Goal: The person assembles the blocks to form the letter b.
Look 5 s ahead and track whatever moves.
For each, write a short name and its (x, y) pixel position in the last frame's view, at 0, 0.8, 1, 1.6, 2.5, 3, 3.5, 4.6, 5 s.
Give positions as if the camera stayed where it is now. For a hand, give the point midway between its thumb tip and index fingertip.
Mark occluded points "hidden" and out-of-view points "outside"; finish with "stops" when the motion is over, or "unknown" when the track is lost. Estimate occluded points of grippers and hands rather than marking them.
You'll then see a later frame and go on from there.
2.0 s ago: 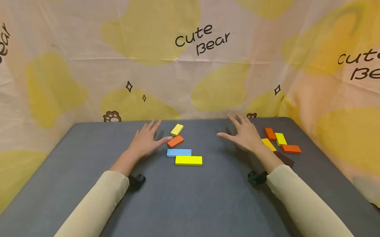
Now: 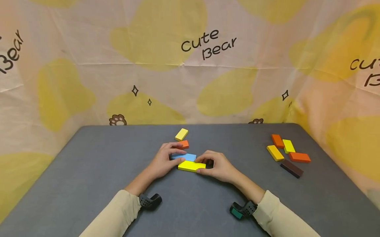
long bright yellow block: (192, 167) (192, 167) (192, 168) (195, 170) (194, 171) stops
right hand: (193, 168) (193, 168) (193, 169) (193, 171) (190, 173) (190, 175) (192, 174) stops

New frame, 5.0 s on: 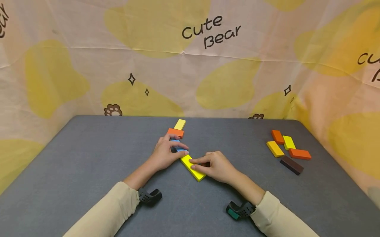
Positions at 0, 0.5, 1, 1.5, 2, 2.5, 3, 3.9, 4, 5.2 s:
long bright yellow block: (194, 168) (194, 168) (193, 168) (194, 169) (193, 170) (192, 172) (191, 175) stops
left hand: (185, 151) (184, 153) (185, 152) (187, 153) (187, 153) (187, 153) (188, 150) (169, 130) (169, 130) (178, 128)

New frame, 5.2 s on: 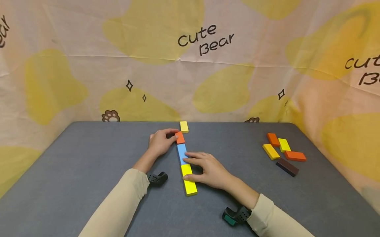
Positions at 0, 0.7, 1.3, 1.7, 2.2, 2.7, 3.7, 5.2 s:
left hand: (175, 133) (177, 135) (180, 138) (181, 138) (181, 139) (181, 140) (181, 123) (180, 129)

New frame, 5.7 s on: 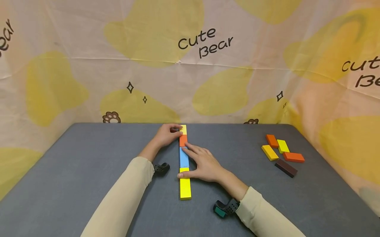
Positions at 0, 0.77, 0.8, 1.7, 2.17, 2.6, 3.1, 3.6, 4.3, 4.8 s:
long bright yellow block: (185, 184) (185, 184) (185, 184) (185, 180) (185, 176) stops
light blue block: (184, 157) (184, 157) (184, 157) (184, 154) (184, 152) stops
left hand: (180, 130) (179, 154) (180, 156) (182, 180) (181, 176) (181, 175) (182, 174) (182, 173) (180, 169) (178, 155)
right hand: (178, 161) (182, 169) (183, 170) (184, 180) (185, 177) unknown

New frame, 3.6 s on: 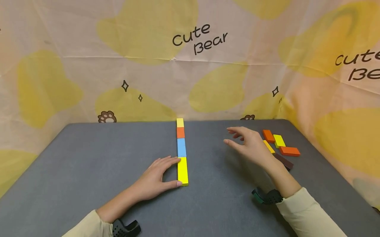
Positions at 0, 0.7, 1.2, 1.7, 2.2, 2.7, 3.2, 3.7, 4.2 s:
golden yellow block: (268, 146) (268, 146) (268, 146) (264, 147) (264, 147) (261, 147) (251, 146) (237, 146) (221, 148)
left hand: (180, 170) (177, 167) (175, 153) (179, 152) stops
right hand: (224, 136) (258, 135) (264, 140) (265, 145) (264, 147) (260, 147) (249, 146) (235, 147) (218, 148)

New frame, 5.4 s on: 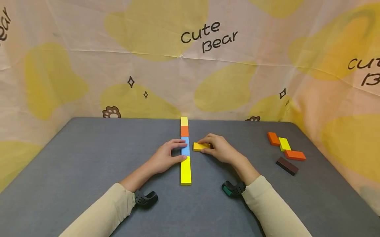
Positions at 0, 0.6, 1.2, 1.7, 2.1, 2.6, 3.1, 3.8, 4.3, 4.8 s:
orange block: (273, 139) (273, 139) (273, 139) (273, 139) (273, 139) (273, 139) (273, 139) (272, 136) (270, 136) (261, 138)
right hand: (197, 147) (193, 147) (194, 146) (208, 136) (231, 127) (250, 125) (260, 128) (266, 135) (265, 135) (259, 138)

